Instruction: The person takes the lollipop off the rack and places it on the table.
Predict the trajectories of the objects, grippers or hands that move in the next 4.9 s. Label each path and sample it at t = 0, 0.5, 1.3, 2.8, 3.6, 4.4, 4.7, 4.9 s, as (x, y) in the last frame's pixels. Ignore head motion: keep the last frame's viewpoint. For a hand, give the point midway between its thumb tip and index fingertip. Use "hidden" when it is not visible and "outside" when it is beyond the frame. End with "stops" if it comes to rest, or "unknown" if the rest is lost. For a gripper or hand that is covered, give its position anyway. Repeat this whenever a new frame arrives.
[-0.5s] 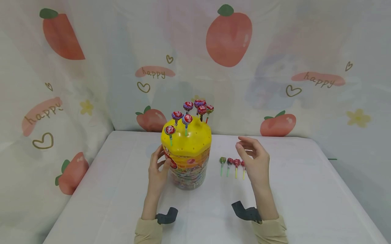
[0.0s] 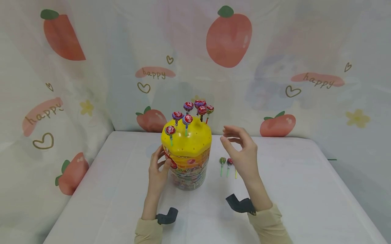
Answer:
dark red lollipop with yellow stick: (202, 110) (202, 110) (202, 111) (222, 118) (243, 140) (252, 151) (253, 155) (253, 157)
right hand: (230, 132) (219, 120) (208, 111) (228, 118) (249, 140) (258, 149) (259, 154) (260, 156)

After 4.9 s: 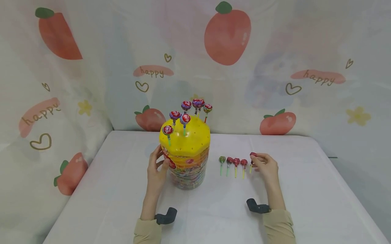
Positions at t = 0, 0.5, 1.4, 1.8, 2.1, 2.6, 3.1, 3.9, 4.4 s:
dark red lollipop with yellow stick: (253, 156) (252, 161) stops
right hand: (260, 154) (259, 160) (258, 163) (261, 161) (262, 156) (258, 149) (251, 143) (229, 124) (218, 111)

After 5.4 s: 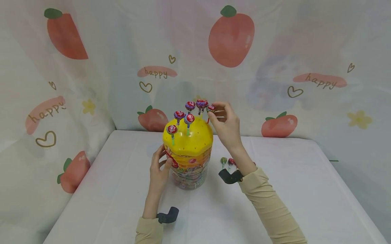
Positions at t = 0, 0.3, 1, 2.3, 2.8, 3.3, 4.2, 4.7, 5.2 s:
green lollipop with red stick: (211, 108) (216, 104) (234, 128) (258, 152) (261, 159) (260, 163) (259, 164) (257, 168) (257, 168)
right hand: (217, 109) (222, 105) (240, 126) (265, 151) (268, 157) (267, 160) (266, 163) (272, 162) (274, 155)

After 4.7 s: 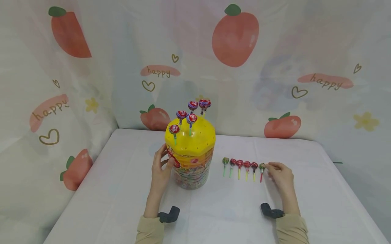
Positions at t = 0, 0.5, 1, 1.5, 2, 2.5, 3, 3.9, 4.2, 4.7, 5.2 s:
blue lollipop with green stick: (192, 119) (192, 119) (192, 119) (192, 119) (192, 119) (192, 119) (191, 118) (203, 120) (212, 132) (222, 150) (224, 160)
right hand: (274, 163) (276, 156) (258, 149) (242, 141) (222, 131) (206, 122) (198, 119) (211, 120) (219, 133) (229, 151) (231, 160)

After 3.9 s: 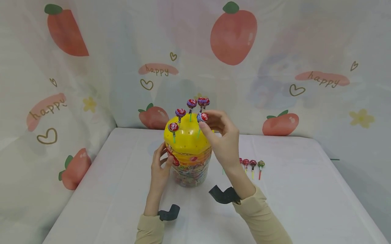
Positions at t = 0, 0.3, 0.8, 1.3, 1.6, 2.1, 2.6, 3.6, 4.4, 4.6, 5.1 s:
blue lollipop with green stick: (202, 118) (211, 130) (221, 148) (223, 158) (223, 161) (227, 167) (225, 175) stops
right hand: (210, 118) (218, 131) (227, 149) (230, 158) (229, 161) (233, 166) (232, 173) (233, 174) (234, 165) (232, 165) (222, 158)

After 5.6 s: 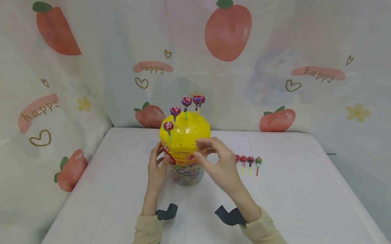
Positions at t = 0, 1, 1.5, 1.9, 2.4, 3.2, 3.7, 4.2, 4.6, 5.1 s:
red and green lollipop with green stick: (169, 126) (169, 126) (168, 126) (169, 126) (168, 126) (168, 125) (170, 117) (183, 123) (201, 134) (221, 148)
right hand: (202, 149) (175, 128) (175, 127) (174, 126) (174, 126) (174, 126) (176, 119) (190, 124) (207, 134) (227, 148)

